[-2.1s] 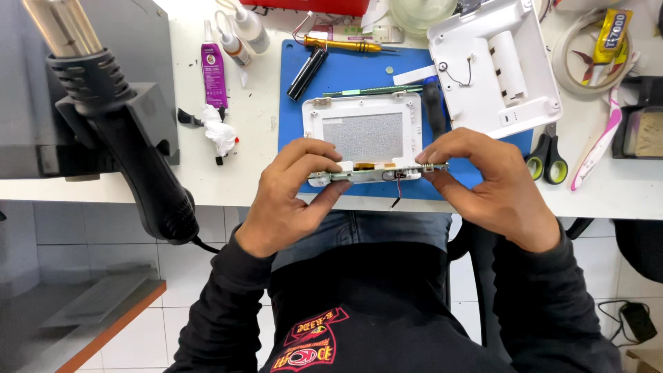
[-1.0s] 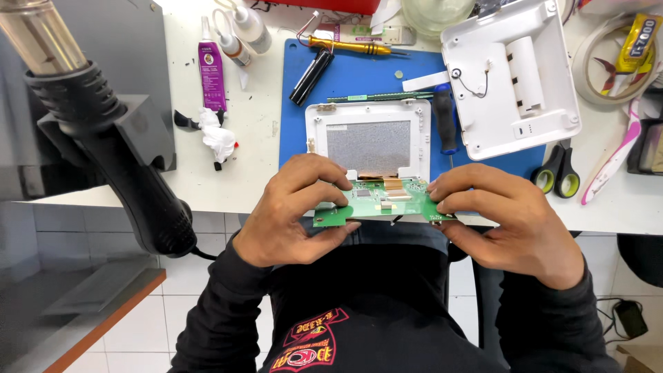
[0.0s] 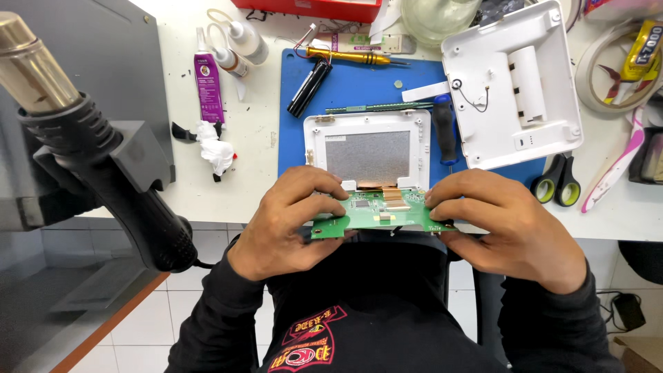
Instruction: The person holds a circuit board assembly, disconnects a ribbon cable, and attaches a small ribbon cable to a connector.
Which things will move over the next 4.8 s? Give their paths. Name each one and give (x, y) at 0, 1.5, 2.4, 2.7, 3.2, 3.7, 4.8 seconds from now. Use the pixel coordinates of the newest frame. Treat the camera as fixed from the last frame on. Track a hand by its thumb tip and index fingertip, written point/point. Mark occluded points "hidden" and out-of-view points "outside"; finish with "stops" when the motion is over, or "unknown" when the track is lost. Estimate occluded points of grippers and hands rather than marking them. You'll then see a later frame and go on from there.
green circuit board: (381, 212) (376, 207) (370, 208) (367, 202) (373, 201) (381, 190) (390, 190)
white display frame with LCD: (368, 154) (370, 160) (383, 172) (369, 157) (379, 157) (389, 159) (382, 136)
orange ribbon cable: (393, 195) (395, 196) (387, 187) (383, 181) (389, 180) (397, 170) (391, 157)
left hand: (357, 233)/(338, 218) (319, 136)/(317, 122) (316, 177)/(322, 162) (315, 176)/(307, 151) (315, 169)/(318, 156) (323, 174)/(331, 164) (402, 221)/(379, 186)
right hand: (435, 224)/(439, 222) (438, 205)/(434, 198) (445, 207)/(426, 216) (429, 215)/(423, 215) (428, 215)/(422, 209) (434, 204)/(440, 181) (406, 207)/(440, 164)

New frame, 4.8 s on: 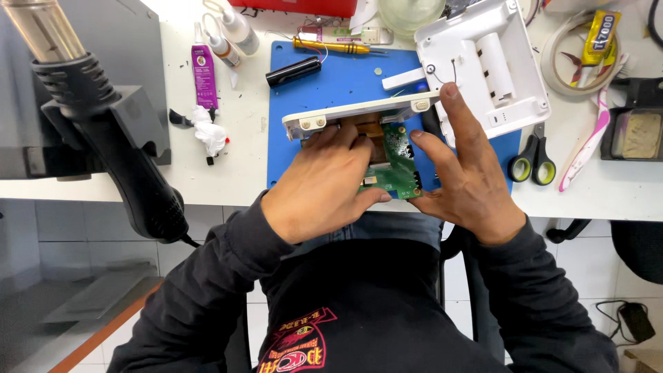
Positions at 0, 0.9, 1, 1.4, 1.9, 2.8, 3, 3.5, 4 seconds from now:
left hand: (385, 194)/(362, 161) (367, 176)/(356, 163) (358, 169)/(352, 164) (352, 167)/(357, 166) (360, 163)/(357, 163) (361, 159)/(354, 162) (359, 163)/(357, 161) (360, 159)/(356, 160) (359, 165)/(367, 153)
right hand: (388, 180)/(415, 131) (391, 175)/(415, 134) (387, 176)/(414, 132) (389, 174)/(413, 130) (393, 171)/(412, 131) (413, 162)/(398, 158) (408, 160)/(396, 153) (398, 164)/(397, 145) (394, 164)/(400, 144)

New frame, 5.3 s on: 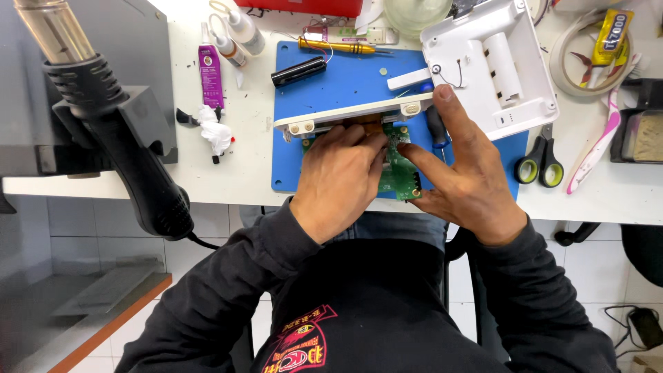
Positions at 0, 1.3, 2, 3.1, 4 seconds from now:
white display frame with LCD: (356, 114) (355, 126) (362, 122) (361, 92) (364, 97)
orange ribbon cable: (372, 125) (371, 135) (373, 144) (373, 137) (374, 138)
left hand: (383, 151)/(379, 151) (366, 165)/(372, 163) (322, 137)/(322, 112) (313, 92)/(314, 68) (321, 98)/(321, 78)
right hand: (401, 161)/(405, 144) (421, 156)/(407, 160) (406, 171)/(405, 160) (413, 169)/(408, 157) (436, 165)/(416, 156)

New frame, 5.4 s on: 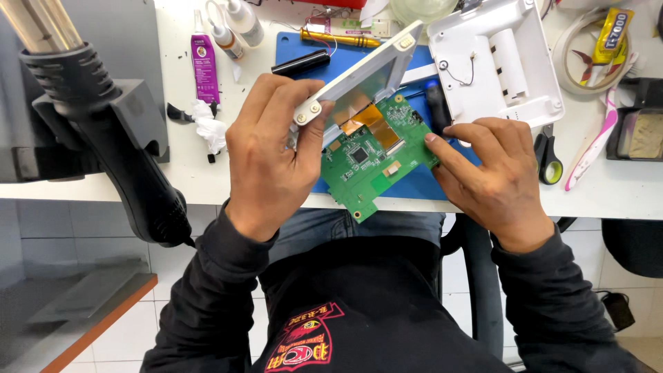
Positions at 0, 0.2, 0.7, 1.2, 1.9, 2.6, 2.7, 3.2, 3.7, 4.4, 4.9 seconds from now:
green circuit board: (377, 155) (381, 149) (381, 146) (404, 144) (407, 137) (401, 141) stops
white display frame with LCD: (358, 87) (350, 89) (344, 94) (342, 107) (336, 115) (344, 123) (345, 123) (335, 122) stops
left hand: (325, 102)/(324, 90) (312, 116)/(309, 103) (307, 123)/(301, 108) (312, 139)/(307, 129) (308, 154)/(292, 125) (317, 154)/(293, 138) (316, 154)/(292, 138) (386, 112)/(396, 89) (388, 105)/(386, 108) (372, 103)/(379, 118) (388, 108)/(386, 121)
right hand: (440, 146)/(430, 138) (459, 153)/(435, 137) (421, 148)/(432, 115) (446, 116)/(448, 90) (445, 89)/(438, 72) (424, 83)/(414, 68) (421, 81)/(412, 67) (407, 82)/(400, 68) (409, 83)/(401, 65) (412, 81)/(404, 64) (416, 81)/(408, 63)

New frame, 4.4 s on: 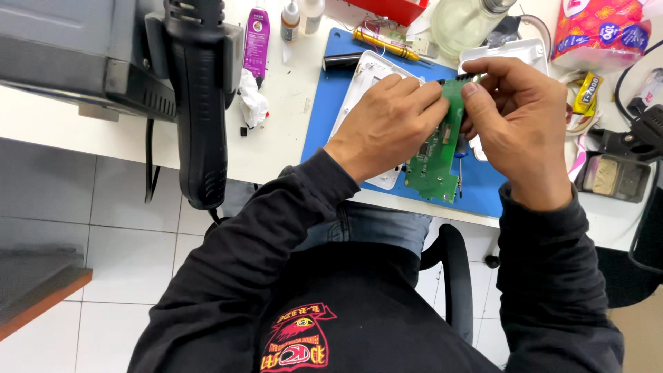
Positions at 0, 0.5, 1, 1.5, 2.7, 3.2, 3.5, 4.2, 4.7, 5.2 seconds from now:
left hand: (422, 102)/(426, 116) (430, 110)/(429, 120) (417, 124)/(426, 121) (451, 83)/(411, 121) (428, 113)/(423, 120) (412, 113)/(424, 120) (417, 109)/(423, 122) (428, 103)/(423, 103) (433, 102)/(437, 105) (422, 108)/(434, 117)

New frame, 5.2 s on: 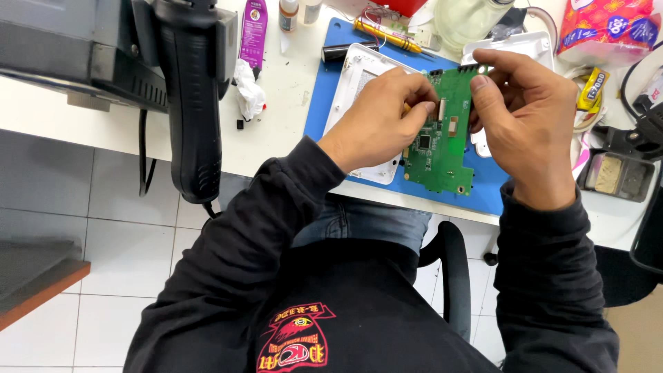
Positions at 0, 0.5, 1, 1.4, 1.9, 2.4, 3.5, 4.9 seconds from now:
left hand: (423, 103)/(436, 113) (435, 98)/(428, 121) (442, 102)/(444, 118) (445, 101)/(437, 121) (432, 101)/(432, 115) (433, 91)/(422, 111) (437, 107)/(430, 107) (420, 104)/(417, 112)
right hand: (476, 78)/(472, 56) (476, 79)/(473, 55) (475, 76)/(471, 54) (476, 77)/(471, 54) (476, 77)/(473, 53) (474, 75)/(471, 53) (477, 73)/(470, 50) (459, 101)/(468, 64)

